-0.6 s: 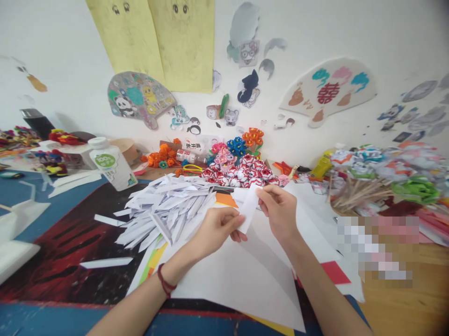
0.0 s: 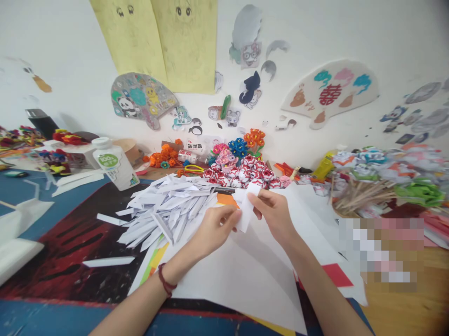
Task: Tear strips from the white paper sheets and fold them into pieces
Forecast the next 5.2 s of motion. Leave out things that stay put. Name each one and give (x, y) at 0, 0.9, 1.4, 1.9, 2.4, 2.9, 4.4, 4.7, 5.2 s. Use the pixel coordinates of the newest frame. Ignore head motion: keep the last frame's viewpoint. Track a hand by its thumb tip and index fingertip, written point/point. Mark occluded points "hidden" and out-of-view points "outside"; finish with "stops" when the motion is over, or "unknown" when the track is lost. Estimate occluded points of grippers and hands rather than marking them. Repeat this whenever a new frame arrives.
small folded white paper strip: (248, 206) (236, 229) (249, 208) (262, 201) (239, 199) (233, 211) (239, 220) stops
left hand: (244, 211)/(241, 224) (239, 208)/(237, 220) (242, 211)/(240, 223) (236, 209)/(237, 209) (237, 212)/(241, 202) (229, 206)/(230, 202) (230, 201)/(226, 207) stops
right hand: (250, 194)/(251, 205) (241, 200)/(244, 215) (261, 187)/(261, 203) (277, 186)/(280, 200) (240, 198)/(242, 200) (236, 206)/(231, 209) (233, 209)/(240, 221) (232, 211)/(236, 221) (234, 208)/(246, 223)

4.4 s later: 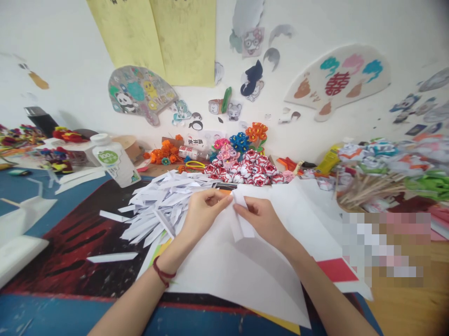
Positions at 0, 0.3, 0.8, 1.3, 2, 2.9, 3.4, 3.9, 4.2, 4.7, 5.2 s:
small folded white paper strip: (241, 217) (242, 218) (244, 217) (245, 219) (245, 224) (246, 224) (252, 216) (252, 227) (253, 229) (238, 200) (251, 189)
left hand: (232, 197)/(228, 203) (234, 198)/(228, 205) (234, 197)/(228, 207) (234, 201)/(231, 206) (234, 199)/(232, 201) (233, 200)/(234, 206) (237, 200)/(238, 204) (235, 202)/(237, 204) (237, 204)/(237, 206) (232, 198)/(230, 197) (233, 199)/(233, 198)
right hand: (236, 205)/(243, 217) (235, 207)/(239, 218) (237, 204)/(249, 220) (239, 203)/(253, 214) (237, 208)/(254, 216) (239, 206)/(246, 215) (246, 201)/(255, 209) (239, 209)/(242, 215) (241, 212)/(238, 213) (243, 204)/(239, 197) (240, 201)/(241, 209)

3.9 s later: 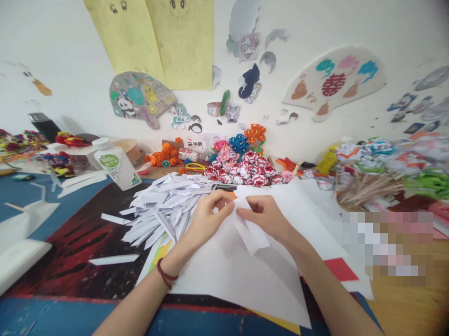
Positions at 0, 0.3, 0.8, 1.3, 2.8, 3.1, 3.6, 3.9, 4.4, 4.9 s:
small folded white paper strip: (250, 227) (251, 229) (236, 201) (249, 190) (236, 187) (234, 188) (235, 181) (238, 180) (239, 184) (243, 188)
left hand: (234, 203)/(235, 205) (236, 204)/(235, 207) (230, 199)/(228, 198) (232, 200)/(232, 199) (232, 213)/(239, 210) (233, 214)/(236, 214) (230, 199)/(222, 184) (231, 197)/(231, 201) (230, 197)/(226, 206) (235, 202)/(230, 212)
right hand: (238, 210)/(241, 215) (239, 213)/(236, 214) (241, 205)/(238, 198) (238, 202)/(240, 210) (245, 197)/(248, 206) (243, 199)/(245, 208) (242, 198)/(241, 203) (240, 199)/(238, 201) (237, 202)/(238, 210) (238, 204)/(235, 207)

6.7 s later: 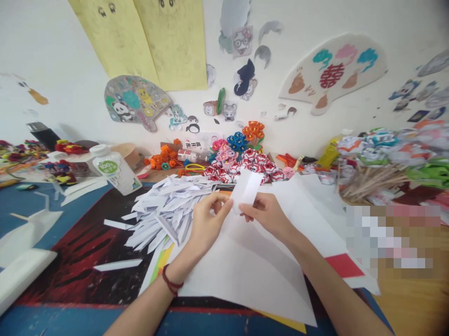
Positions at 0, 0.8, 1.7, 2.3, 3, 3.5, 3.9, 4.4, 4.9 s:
small folded white paper strip: (246, 191) (242, 216) (240, 216) (240, 216) (240, 216) (240, 216) (242, 217) (243, 217) (242, 221)

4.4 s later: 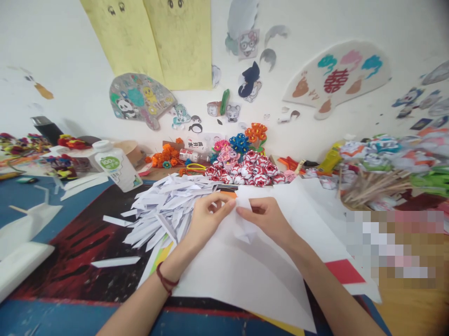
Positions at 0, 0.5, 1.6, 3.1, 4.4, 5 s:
small folded white paper strip: (244, 217) (243, 222) (244, 227) (243, 189) (235, 191) (232, 191)
left hand: (235, 201)/(234, 206) (232, 200)/(234, 205) (232, 206)/(233, 211) (231, 196)/(227, 199) (238, 205)/(237, 210) (236, 204)/(236, 209)
right hand: (239, 209)/(240, 219) (238, 212)/(235, 218) (235, 212)/(243, 223) (240, 205)/(238, 208) (243, 203)/(247, 210) (237, 211)/(240, 216)

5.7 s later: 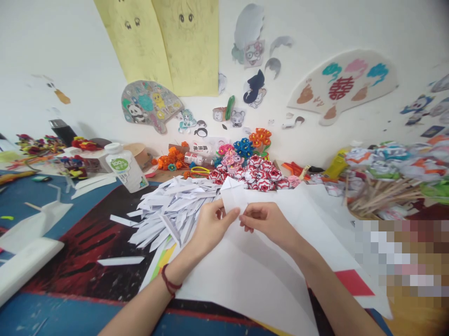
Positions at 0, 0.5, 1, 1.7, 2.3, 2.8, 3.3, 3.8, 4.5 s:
small folded white paper strip: (234, 197) (234, 194) (244, 189) (243, 190) (243, 191) (246, 193) (249, 193) (250, 197) (253, 195)
left hand: (239, 208)/(238, 215) (241, 206)/(240, 213) (227, 206)/(239, 196) (237, 207)/(233, 189) (238, 205)/(233, 215) (239, 206)/(234, 215) (241, 207)/(234, 216) (237, 206)/(236, 213) (244, 211)/(242, 219)
right hand: (239, 217)/(242, 223) (243, 207)/(243, 222) (248, 203)/(251, 215) (247, 210)/(251, 211) (243, 212)/(242, 211) (245, 212)/(241, 211) (245, 211)/(243, 211) (246, 210)/(246, 213) (248, 207)/(249, 211)

